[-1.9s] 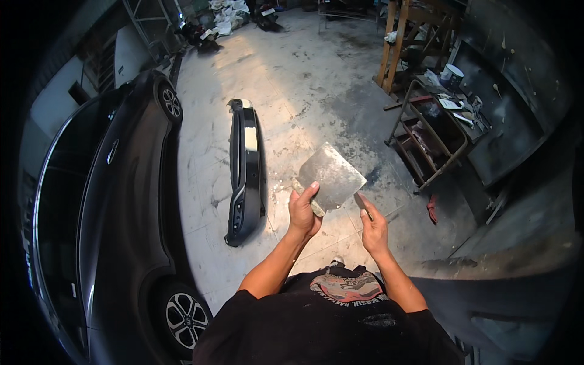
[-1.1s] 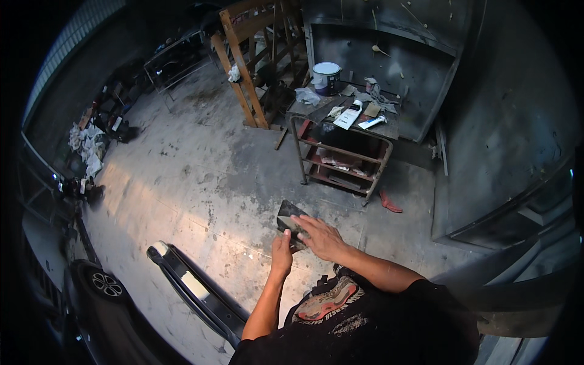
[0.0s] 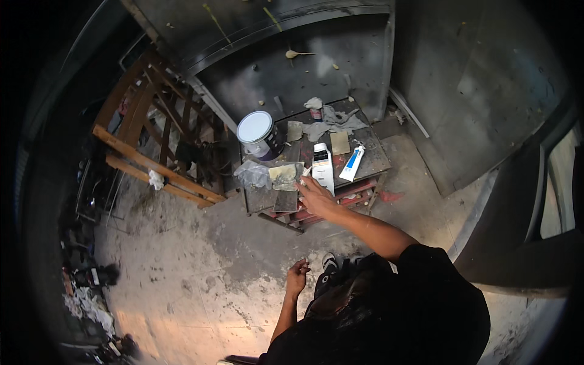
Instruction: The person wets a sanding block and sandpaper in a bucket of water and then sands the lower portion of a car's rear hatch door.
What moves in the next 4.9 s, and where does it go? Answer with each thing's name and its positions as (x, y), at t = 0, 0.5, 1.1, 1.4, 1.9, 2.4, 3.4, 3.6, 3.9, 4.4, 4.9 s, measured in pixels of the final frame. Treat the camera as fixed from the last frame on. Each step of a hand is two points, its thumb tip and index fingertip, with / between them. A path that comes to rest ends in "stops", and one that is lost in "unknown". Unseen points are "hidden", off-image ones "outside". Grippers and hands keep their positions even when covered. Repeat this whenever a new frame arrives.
left hand: (304, 265)/(305, 261) (337, 256)/(337, 258) (392, 303)/(394, 300) (404, 298)/(403, 297) (470, 291)/(468, 291) (523, 285)/(522, 286) unknown
right hand: (302, 201)/(297, 183) (411, 306)/(418, 300) outside (453, 344)/(457, 341) (493, 339)/(494, 337) (515, 347)/(515, 347) unknown

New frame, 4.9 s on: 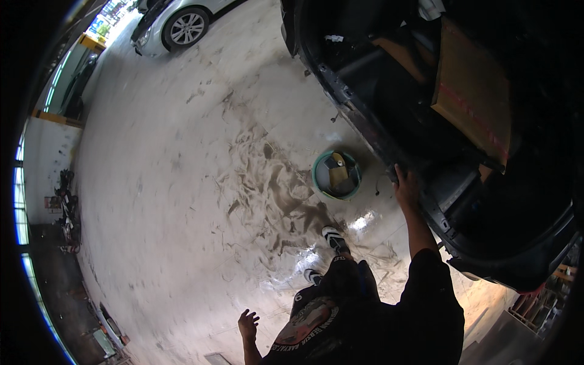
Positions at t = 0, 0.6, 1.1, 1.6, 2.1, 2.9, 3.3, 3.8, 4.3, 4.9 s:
grey car rear hatch door with beige filler: hidden hidden hidden hidden hidden hidden outside (420, 87) (405, 116) (401, 122)
left hand: (250, 314)/(248, 309) (166, 231)/(166, 223) (75, 168)/(77, 148) (82, 137)/(84, 120) (71, 104)/(79, 80) (93, 39)/(109, 20) (160, 67)/(176, 57) (252, 95)/(262, 100) (278, 96)/(286, 101) (296, 98)/(305, 102)
right hand: (395, 185)/(398, 164) (459, 172)/(491, 156) unknown

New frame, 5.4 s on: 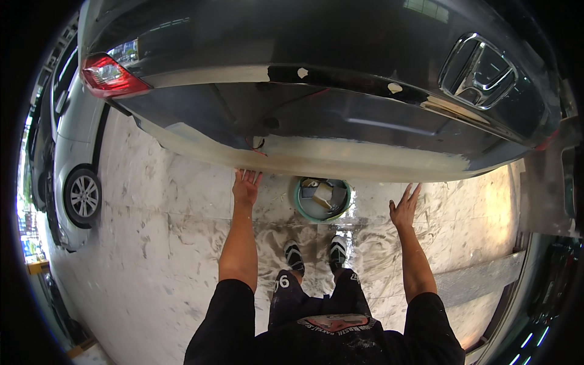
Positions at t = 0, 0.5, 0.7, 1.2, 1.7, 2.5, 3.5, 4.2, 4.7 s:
grey car rear hatch door with beige filler: (333, 105) (242, 155) stops
large mustard-yellow sandpaper sheet: hidden hidden hidden hidden hidden hidden (326, 174) (329, 183) (323, 199)
curled tan sandpaper sheet: hidden hidden hidden hidden (318, 199) (320, 207) (320, 210) (321, 212) (319, 208)
left hand: (234, 168)/(243, 162) (297, 304)/(299, 298) (294, 302)/(291, 303) (298, 245)/(299, 241) (308, 198)/(306, 194) (315, 209)/(313, 197) (316, 208)/(311, 198) (315, 208)/(311, 198) (311, 205)/(307, 197)
right hand: (392, 201)/(413, 183) (351, 307)/(351, 299) (355, 305)/(354, 302) (329, 221)/(330, 217) (318, 210)/(319, 206) (332, 193)/(334, 192) (327, 196)/(329, 195) (331, 194)/(332, 191) (331, 200)/(333, 197)

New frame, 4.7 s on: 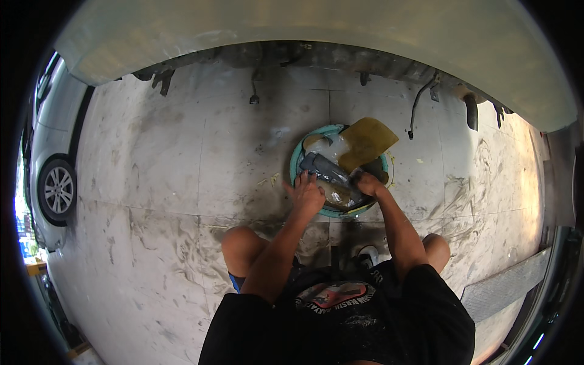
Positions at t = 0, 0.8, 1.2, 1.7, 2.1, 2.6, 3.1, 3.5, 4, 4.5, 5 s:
bunch of worn grey and tan sandpaper sheets: hidden hidden hidden hidden hidden (351, 186) (346, 186) (339, 181) (322, 161) (319, 158) (318, 155)
black rectangular sanding block: (326, 170) (325, 153) stops
curled tan sandpaper sheet: (335, 195) (333, 193) (331, 194) (333, 184) (328, 179) (328, 178) (320, 177) (320, 167) stops
dark grey sandpaper piece: hidden hidden hidden hidden hidden hidden hidden hidden (352, 184) (354, 165) (353, 161)
left hand: (321, 190)/(314, 177) (325, 201)/(316, 177) (324, 199)/(315, 175) (322, 185)/(313, 166) (317, 185)/(311, 168) (319, 183)/(313, 167) (332, 217)/(332, 199) (332, 186)/(325, 184) (312, 166)/(306, 164) (309, 159)/(304, 157) (307, 158)/(303, 156)
right hand: (353, 184)/(355, 180) (343, 185)/(347, 183) (343, 183)/(346, 182) (348, 171)/(348, 173) (342, 182)/(345, 181) (342, 191)/(345, 189) (342, 200)/(344, 197) (351, 186)/(347, 190) (356, 164)/(350, 173) (368, 159)/(368, 152) (348, 186)/(346, 170)

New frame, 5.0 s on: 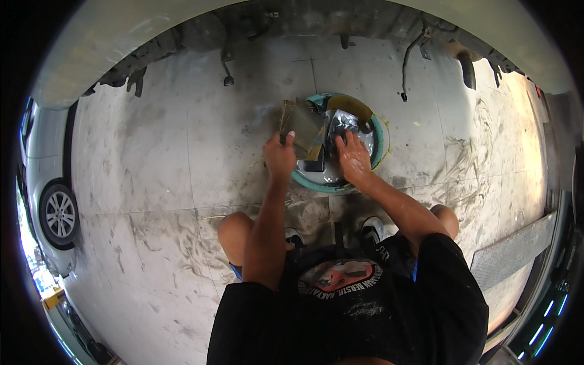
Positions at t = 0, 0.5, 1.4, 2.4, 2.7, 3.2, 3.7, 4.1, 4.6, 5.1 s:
bunch of worn grey and tan sandpaper sheets: (303, 129) (297, 129) (293, 127) (350, 127) (356, 133) (363, 126) (387, 123) (397, 125) (404, 126) (425, 120)
curled tan sandpaper sheet: (305, 142) (305, 142) (305, 142) (305, 142) (313, 149) (349, 171) (346, 165) stops
dark grey sandpaper piece: (342, 130) (356, 126) (338, 127) hidden hidden hidden hidden hidden hidden hidden
left hand: (292, 133)/(287, 131) (288, 132)/(284, 134) (284, 129)/(281, 130) (344, 156)/(340, 146) (307, 155)/(301, 141) (343, 173)/(342, 163) (313, 146)/(302, 140) (316, 163)/(313, 160) (310, 167)/(308, 162) (314, 162)/(313, 155)
right hand: (341, 156)/(336, 140) (358, 130)/(358, 122) (328, 185)/(330, 176) (343, 156)/(341, 131) (362, 137)/(365, 122) (380, 126)/(378, 124) (399, 130)/(395, 119) (409, 134)/(404, 121) (415, 135)/(411, 123) (434, 130)/(431, 118)

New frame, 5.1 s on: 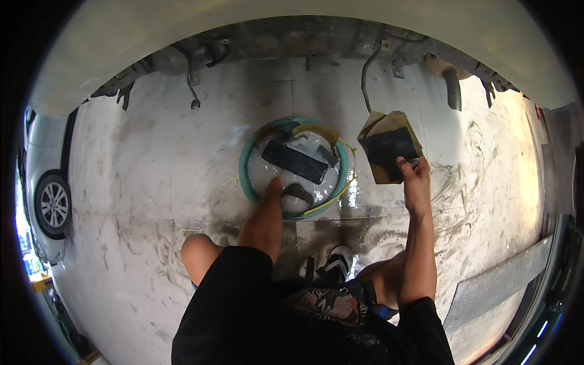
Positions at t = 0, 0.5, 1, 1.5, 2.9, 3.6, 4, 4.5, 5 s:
bunch of worn grey and tan sandpaper sheets: (391, 147) (391, 144) (392, 151) (385, 143) (347, 169) (346, 172) (352, 169) (369, 180) (339, 182)
black rectangular sanding block: (295, 162) (295, 162) (295, 162) (295, 162) (287, 160) (279, 156) (279, 154) (271, 157) hidden
large mustard-yellow sandpaper sheet: (317, 132) (317, 132) (317, 132) (317, 132) (322, 117) (328, 121) stops
small grey sandpaper piece with yellow backing: hidden hidden hidden hidden hidden hidden hidden (333, 144) (301, 153)
left hand: (287, 185)/(288, 178) (287, 172)/(290, 159) (295, 184)/(295, 175) (294, 183)/(292, 175) (297, 163)/(297, 159) (294, 166)/(291, 164) (295, 172)/(289, 170) (286, 156)/(283, 158) (289, 153)/(288, 134)
right hand: (400, 158)/(400, 145) (399, 155)/(398, 142) (401, 163)/(400, 149) (393, 152)/(392, 139) (365, 169)/(360, 154) (320, 172)/(319, 160) (321, 164)/(321, 158) (366, 146)/(363, 152) (327, 145)/(325, 151)

